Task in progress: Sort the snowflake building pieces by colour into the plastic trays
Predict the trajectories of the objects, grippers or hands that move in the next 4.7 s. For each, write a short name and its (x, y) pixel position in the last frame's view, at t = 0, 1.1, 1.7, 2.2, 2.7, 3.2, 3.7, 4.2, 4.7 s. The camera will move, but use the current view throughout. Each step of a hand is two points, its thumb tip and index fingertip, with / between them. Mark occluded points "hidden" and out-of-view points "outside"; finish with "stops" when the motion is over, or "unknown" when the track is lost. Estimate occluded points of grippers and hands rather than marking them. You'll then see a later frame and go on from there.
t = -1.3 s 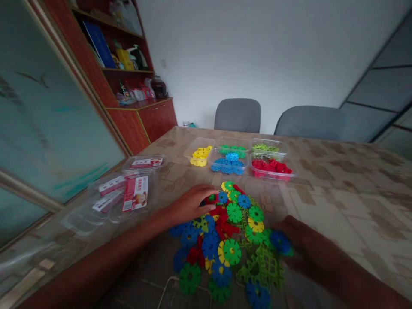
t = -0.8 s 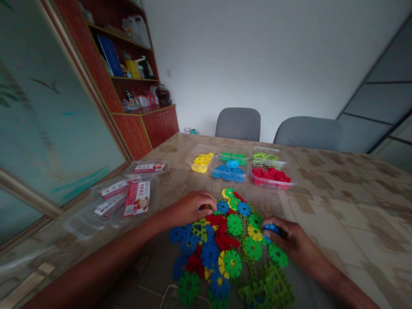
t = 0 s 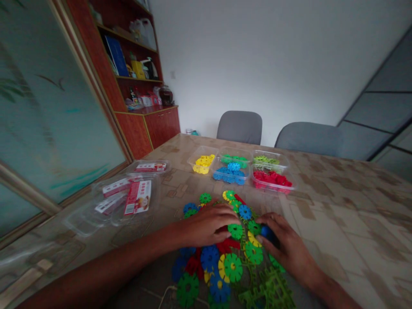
green snowflake disc: (233, 267) (233, 267) (233, 267) (235, 272) (233, 267) (230, 252) (229, 245) (220, 172) hidden
green snowflake disc: (236, 229) (230, 224) (226, 217) stops
green snowflake disc: (254, 252) (256, 253) (258, 258) (262, 252) (272, 252) (276, 258) (275, 262) (263, 195) hidden
left hand: (231, 236)/(245, 230) (231, 231)/(239, 219) (221, 211)/(223, 208) (234, 283)/(247, 263) (231, 291)/(241, 263) (228, 269)/(234, 253) (228, 253)/(237, 247) (225, 178)/(224, 173) (234, 148)/(234, 148)
right hand: (261, 237)/(256, 226) (256, 253)/(249, 246) (261, 260)/(254, 247) (262, 257)/(263, 255) (273, 242)/(272, 247) (281, 262)/(265, 247) (275, 263)/(281, 259) (263, 196)/(266, 197) (251, 159)/(248, 160)

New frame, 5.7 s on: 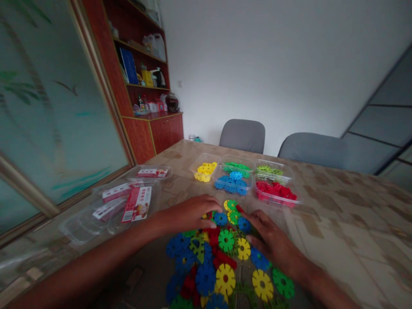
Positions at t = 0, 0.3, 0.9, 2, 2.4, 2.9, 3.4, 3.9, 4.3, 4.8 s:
blue snowflake disc: (244, 224) (248, 231) (253, 228) (259, 264) (263, 270) (243, 241) (237, 244) (251, 179) hidden hidden
blue snowflake disc: (220, 218) (220, 218) (222, 222) (201, 255) (204, 256) (231, 244) (233, 245) (248, 179) hidden hidden
blue snowflake disc: (260, 257) (260, 257) (260, 257) (269, 275) (267, 274) (245, 242) (240, 246) (253, 180) hidden hidden
left hand: (218, 229)/(227, 216) (216, 236)/(225, 220) (219, 229)/(232, 214) (201, 265)/(208, 264) (205, 263)/(213, 260) (230, 245)/(229, 236) (231, 244)/(228, 236) (206, 202)/(206, 201) (180, 225)/(190, 215) (180, 224)/(195, 218)
right hand: (250, 236)/(242, 219) (251, 232)/(246, 227) (251, 234)/(256, 228) (280, 280)/(255, 263) (274, 275)/(263, 263) (246, 244)/(253, 244) (239, 247)/(241, 246) (253, 183)/(254, 182) (248, 187)/(247, 186) (243, 229)/(235, 219)

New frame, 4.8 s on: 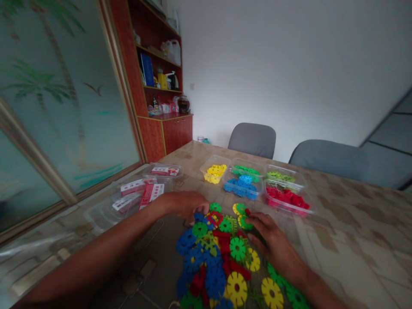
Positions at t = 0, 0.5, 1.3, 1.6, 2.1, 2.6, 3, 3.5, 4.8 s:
blue snowflake disc: (200, 218) (202, 214) (215, 226) (219, 217) (209, 210) (194, 219) (206, 212) (217, 202) hidden
green snowflake disc: (247, 222) (255, 234) (256, 234) (256, 235) (255, 247) hidden hidden hidden hidden
left hand: (190, 223)/(204, 218) (202, 216)/(207, 215) (216, 231)/(226, 222) (221, 217)/(224, 216) (212, 209)/(210, 210) (200, 221)/(206, 219) (209, 213)/(214, 213) (218, 202)/(221, 200) (197, 231)/(208, 219)
right hand: (251, 233)/(244, 223) (252, 232)/(249, 234) (251, 232)/(250, 235) (251, 233)/(251, 237) (253, 228)/(249, 224) (238, 252)/(230, 244) (215, 307)/(214, 285) (223, 270)/(227, 275) (241, 225)/(234, 218)

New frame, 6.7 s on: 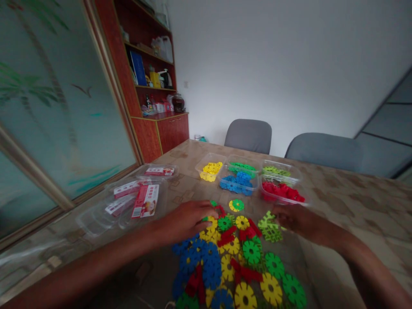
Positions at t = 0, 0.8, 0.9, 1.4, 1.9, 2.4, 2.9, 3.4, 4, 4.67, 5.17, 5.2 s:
lime green square lattice piece: (272, 231) (272, 229) (271, 228) (271, 230) (269, 231) (265, 217) (259, 231) (256, 233) (247, 229) (286, 171) (279, 171) (279, 171)
lime green square lattice piece: hidden hidden hidden (231, 219) (228, 222) (232, 216) (236, 229) (236, 226) (244, 226) (284, 171) (275, 170) (275, 170)
left hand: (211, 227)/(220, 223) (241, 238)/(247, 240) (245, 240)/(251, 242) (230, 229)/(232, 215) (225, 231)/(231, 217) (236, 219)/(241, 219) (234, 247)/(240, 224) (232, 242)/(236, 216) (240, 240)/(241, 217) (239, 224)/(250, 211) (237, 219)/(245, 210) (237, 219)/(245, 210)
right hand: (274, 221)/(278, 228) (282, 232)/(272, 221) (285, 230)/(276, 220) (285, 234)/(279, 224) (277, 250)/(264, 224) (268, 217)/(271, 217) (260, 245)/(261, 235) (255, 225)/(258, 220) (249, 219)/(247, 217) (291, 166)/(295, 170) unknown

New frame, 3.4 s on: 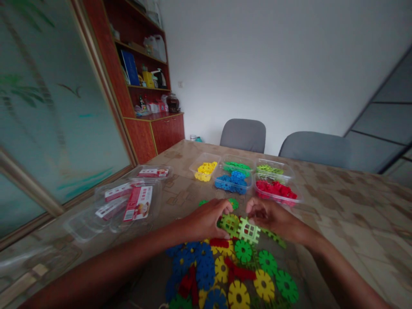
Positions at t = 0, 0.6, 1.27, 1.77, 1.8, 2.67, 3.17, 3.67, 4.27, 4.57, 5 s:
lime green square lattice piece: (248, 231) (241, 227) (279, 169) (272, 170) (272, 170) hidden hidden hidden hidden hidden hidden
lime green square lattice piece: (230, 225) (237, 225) (277, 169) (268, 169) (268, 169) hidden hidden hidden hidden hidden hidden
lime green triangular piece: (276, 237) (276, 237) (276, 237) (276, 237) (276, 237) (270, 218) (277, 169) (275, 180) (272, 211) (253, 219) (256, 212)
lime green triangular piece: hidden hidden hidden hidden hidden hidden hidden hidden outside (237, 224) (238, 222)
left hand: (227, 241)/(230, 215) (234, 239)/(234, 216) (233, 223)/(243, 210) (231, 218)/(239, 209) (231, 218)/(239, 209) (233, 223)/(239, 222) (266, 302)/(269, 304) (256, 273)/(261, 280) outside (245, 229)/(245, 228) (236, 222)/(237, 218)
right hand: (248, 223)/(251, 219) (242, 218)/(241, 215) (283, 164)/(287, 168) unknown

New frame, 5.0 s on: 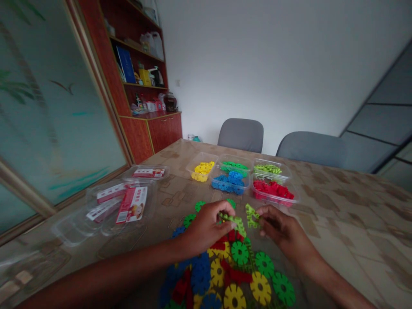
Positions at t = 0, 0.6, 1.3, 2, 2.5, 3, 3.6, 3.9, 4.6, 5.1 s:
lime green triangular piece: (252, 216) (250, 220) (243, 229) (244, 222) (270, 180) (266, 171) (263, 172) (264, 173) (262, 173) (267, 170)
lime green triangular piece: (234, 223) (236, 212) (238, 223) (240, 219) (269, 181) (265, 171) (262, 172) (262, 173) (261, 173) (265, 170)
left hand: (233, 224)/(233, 220) (237, 212)/(233, 214) (245, 233)/(244, 231) (244, 226)/(243, 223) (239, 222)/(240, 211) (233, 222)/(237, 211) (231, 214)/(234, 206) (231, 213)/(234, 206) (228, 203)/(230, 198) (210, 214)/(218, 210)
right hand: (258, 221)/(256, 221) (255, 222)/(257, 226) (250, 242)/(238, 232) (250, 230)/(251, 228) (276, 187)/(279, 183) (276, 169)/(273, 169) (266, 169)/(265, 173) (268, 169)/(267, 173) (266, 169)/(267, 174) (263, 186)/(257, 186)

